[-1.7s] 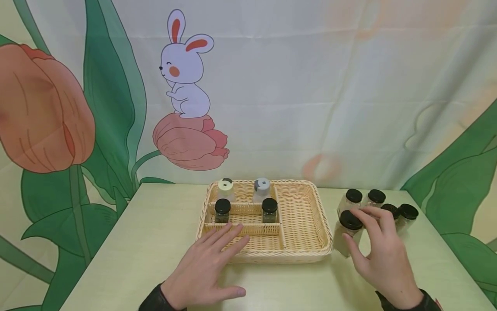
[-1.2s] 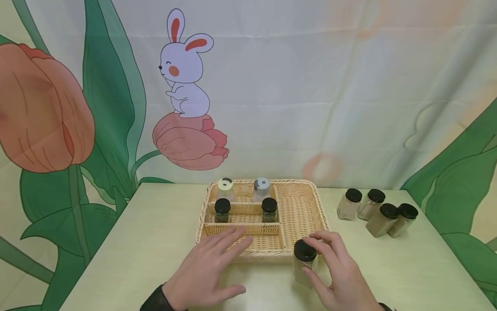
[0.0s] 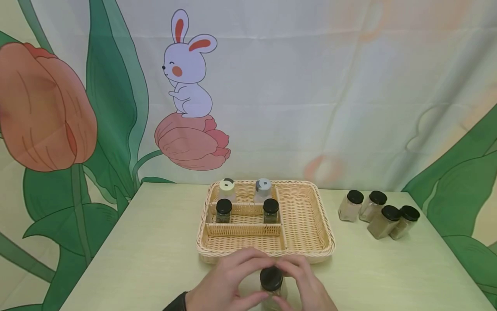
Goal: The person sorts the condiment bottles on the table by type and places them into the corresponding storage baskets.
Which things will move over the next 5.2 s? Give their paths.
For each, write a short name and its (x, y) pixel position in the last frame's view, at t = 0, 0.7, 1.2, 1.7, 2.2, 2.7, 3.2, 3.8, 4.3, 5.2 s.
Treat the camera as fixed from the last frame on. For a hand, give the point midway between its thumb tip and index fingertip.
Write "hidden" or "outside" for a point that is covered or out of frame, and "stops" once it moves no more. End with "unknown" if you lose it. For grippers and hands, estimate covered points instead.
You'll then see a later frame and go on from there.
black-lidded glass jar of brown spice: (271, 287) (269, 289) (269, 289) (269, 288) (268, 289) (268, 288) (262, 283) (250, 262) (237, 245) (222, 227)
left hand: (272, 274) (273, 277) (273, 277) (273, 277) (273, 278) (273, 278) (266, 269) (252, 249) (238, 232) (224, 215)
right hand: (271, 274) (271, 275) (271, 277) (271, 277) (269, 279) (269, 276) (277, 271) (289, 268) (295, 275) (295, 278)

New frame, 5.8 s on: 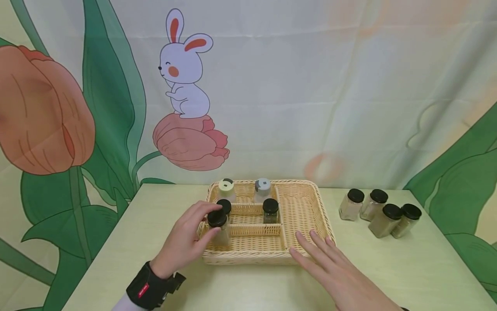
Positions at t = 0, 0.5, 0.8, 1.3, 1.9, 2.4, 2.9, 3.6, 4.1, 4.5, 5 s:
left hand: (222, 215) (223, 221) (224, 224) (224, 227) (224, 227) (225, 227) (227, 229) (231, 237) (233, 241) (236, 251) (243, 271)

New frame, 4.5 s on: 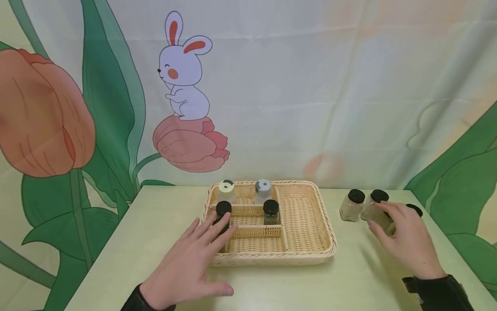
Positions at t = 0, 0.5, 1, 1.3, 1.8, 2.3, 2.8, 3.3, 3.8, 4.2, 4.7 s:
black-lidded glass jar of brown powder: (383, 222) (385, 222) (385, 222) (384, 223) (385, 225) (384, 223) (361, 223) (325, 219) (294, 219) (277, 222) (260, 230)
left hand: (236, 253) (243, 273) (243, 279) stops
right hand: (367, 212) (382, 211) (383, 209) (382, 209) (383, 211) (381, 210) (360, 208) (324, 205) (292, 205) (275, 209) (256, 218)

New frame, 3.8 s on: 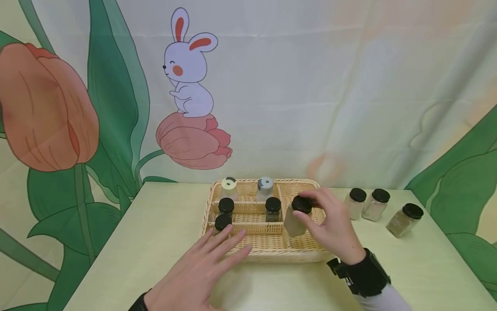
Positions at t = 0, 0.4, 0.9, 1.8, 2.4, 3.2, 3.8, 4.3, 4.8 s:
black-lidded glass jar of brown powder: (297, 216) (281, 220) (263, 227) (251, 232) stops
right hand: (295, 203) (278, 207) (258, 215) (247, 225) (245, 226) (246, 225) (250, 225) (265, 227) (297, 225)

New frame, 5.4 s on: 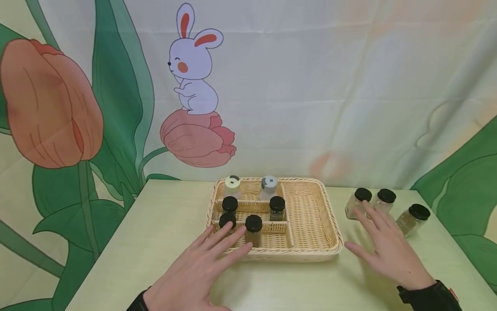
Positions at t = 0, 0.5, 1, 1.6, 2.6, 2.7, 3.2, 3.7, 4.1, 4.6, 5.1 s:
right hand: (345, 223) (383, 215) (401, 206) (402, 202) (400, 205) (400, 206) (402, 209) (402, 210) stops

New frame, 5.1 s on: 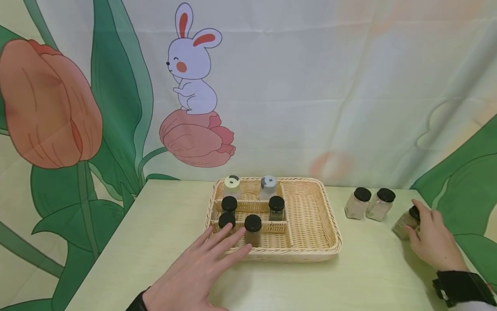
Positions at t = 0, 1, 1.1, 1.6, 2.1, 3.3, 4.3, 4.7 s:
black-lidded glass jar of olive-brown spice: (407, 222) (393, 216) (387, 215) (356, 217) (322, 218) (283, 228) (279, 232) (278, 232)
right hand: (405, 211) (388, 205) (383, 205) (352, 206) (317, 208) (277, 217) (273, 223) (271, 225)

